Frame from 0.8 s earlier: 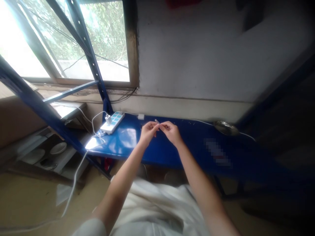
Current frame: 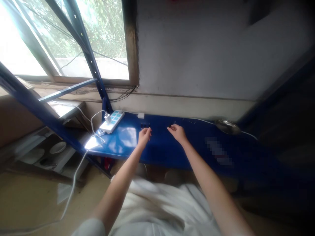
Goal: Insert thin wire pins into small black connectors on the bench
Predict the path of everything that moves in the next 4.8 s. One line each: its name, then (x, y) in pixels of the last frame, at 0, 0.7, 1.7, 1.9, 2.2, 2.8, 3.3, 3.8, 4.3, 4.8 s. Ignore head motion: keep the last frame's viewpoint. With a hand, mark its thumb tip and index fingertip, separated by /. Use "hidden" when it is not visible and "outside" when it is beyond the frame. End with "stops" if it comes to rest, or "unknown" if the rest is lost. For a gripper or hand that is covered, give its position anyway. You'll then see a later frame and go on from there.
small black connector: (149, 125) (149, 125) (149, 125) (149, 125) (149, 125) hidden hidden (159, 120) (157, 120) (154, 119)
dark metal-tipped pin piece: hidden (149, 129) (149, 129) (149, 129) hidden hidden hidden (165, 121) (161, 121) (161, 121)
left hand: (151, 128)/(152, 132) (150, 133)/(151, 137) (151, 134)/(151, 138) (150, 134)/(151, 138) (152, 135)/(150, 129) (151, 129)/(149, 121) (150, 129)/(151, 126) (158, 116)/(158, 122) (154, 116)/(155, 119) (152, 116)/(154, 119)
right hand: (168, 128)/(169, 129) (171, 131)/(172, 132) (174, 132)/(174, 133) (174, 132)/(174, 133) (175, 133)/(175, 134) (165, 134)/(164, 135) (163, 134)/(162, 135) (169, 116)/(166, 127) (161, 117)/(161, 126) (161, 119)/(160, 122)

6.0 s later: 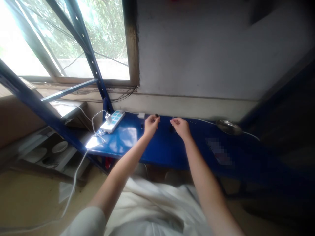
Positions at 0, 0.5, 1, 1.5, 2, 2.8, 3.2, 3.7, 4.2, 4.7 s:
small black connector: (157, 116) (171, 130) (171, 131) (171, 131) hidden hidden hidden hidden hidden hidden
dark metal-tipped pin piece: (174, 119) (177, 131) (176, 131) (176, 132) hidden hidden hidden hidden hidden hidden
left hand: (160, 117)/(159, 119) (171, 132)/(170, 131) (171, 133)/(171, 133) (172, 134)/(169, 133) (150, 130)/(146, 121) (159, 117)/(160, 117) (162, 121)/(162, 119) (162, 123)/(162, 122) (161, 120)/(160, 130) (160, 122)/(159, 120)
right hand: (171, 121)/(171, 122) (176, 132)/(176, 133) (176, 134)/(176, 134) (175, 135)/(175, 135) (171, 132)/(171, 133) (169, 115)/(167, 125) (172, 116)/(169, 128) (172, 119)/(171, 131) stops

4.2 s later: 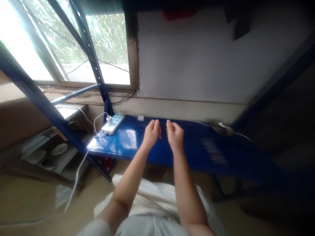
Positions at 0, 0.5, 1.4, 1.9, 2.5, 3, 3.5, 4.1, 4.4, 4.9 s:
small black connector: (160, 122) (160, 121) (157, 123) (156, 122) (151, 120) (167, 131) (169, 135) stops
dark metal-tipped pin piece: (165, 122) (166, 121) (164, 124) (163, 124) (161, 123) (179, 130) (174, 136) (174, 136) (174, 136) hidden
left hand: (159, 120)/(158, 129) (159, 122)/(158, 121) (157, 122)/(156, 122) (158, 123)/(156, 123) (155, 121)/(152, 121) (169, 131)/(167, 131) (170, 136)/(169, 135) (169, 136)/(168, 135) (170, 137)/(167, 136) (147, 124)/(147, 122)
right hand: (168, 121)/(168, 131) (169, 121)/(168, 131) (165, 123)/(166, 125) (165, 124)/(167, 124) (165, 126)/(164, 126) (177, 132)/(177, 133) (174, 137)/(174, 138) (173, 138)/(173, 138) (173, 139)/(174, 138) (173, 137)/(173, 137)

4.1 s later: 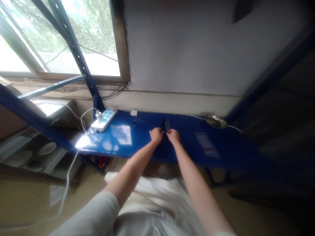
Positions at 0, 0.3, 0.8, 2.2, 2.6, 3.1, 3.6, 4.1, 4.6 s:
small black connector: (134, 122) (134, 122) hidden (152, 113) (149, 115) (146, 115) (145, 115) (146, 114) (146, 112)
dark metal-tipped pin piece: (134, 125) (134, 125) hidden (158, 113) (156, 115) (155, 115) (154, 116) (155, 115) (156, 119)
left hand: (163, 131)/(162, 131) (163, 132)/(161, 131) (140, 120)/(140, 117) (150, 114)/(151, 113) (146, 114)/(147, 119) (143, 110)/(144, 122) (142, 110)/(144, 121) (148, 116)/(150, 113) (148, 114)/(147, 114)
right hand: (167, 133)/(167, 133) (167, 134)/(168, 133) (166, 132)/(166, 132) (158, 110)/(159, 119) (156, 113)/(157, 120) (154, 113)/(155, 119) (153, 116)/(154, 116) (155, 117)/(154, 114) (153, 119)/(151, 119)

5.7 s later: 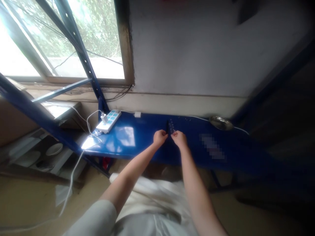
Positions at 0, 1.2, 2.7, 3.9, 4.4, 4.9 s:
small black connector: (166, 134) (167, 134) (155, 115) (155, 118) (143, 123) (140, 124)
dark metal-tipped pin piece: (172, 134) (172, 136) (160, 117) (157, 120) (145, 125) (142, 126)
left hand: (167, 135)/(166, 134) (165, 137)/(168, 133) (154, 116)/(154, 116) (159, 120)/(156, 120) (146, 125)/(145, 126) (142, 128)/(142, 127)
right hand: (172, 136)/(173, 136) (171, 138)/(172, 137) (162, 120)/(162, 121) (157, 122)/(158, 123) (162, 126)/(163, 124) (166, 127)/(165, 126)

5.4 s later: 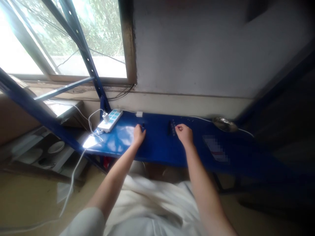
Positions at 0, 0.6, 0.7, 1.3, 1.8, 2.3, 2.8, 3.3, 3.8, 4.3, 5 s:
small black connector: (169, 132) (169, 132) (169, 132) (166, 132) (160, 129) (159, 126) (158, 126) (160, 126) (159, 126) (159, 126) (157, 124)
dark metal-tipped pin piece: (174, 133) (174, 133) (175, 133) (174, 134) (173, 134) (163, 128) (162, 127) (161, 129) (160, 128) (160, 129) (158, 127)
left hand: (144, 130)/(143, 127) (169, 137)/(171, 129) (168, 137)/(171, 130) (165, 134)/(166, 135) (159, 130)/(159, 131) (157, 126)/(157, 127) (155, 125)/(155, 126) (157, 130)/(161, 123) (155, 130)/(161, 122) (155, 130)/(160, 123) (157, 125)/(159, 123)
right hand: (177, 128)/(176, 128) (175, 136)/(176, 135) (175, 136)/(176, 135) (173, 136)/(174, 136) (173, 134)/(172, 135) (162, 129)/(163, 131) (162, 129)/(162, 131) (160, 129)/(161, 131) (161, 130)/(162, 131) (160, 130)/(162, 131) (160, 132)/(161, 133)

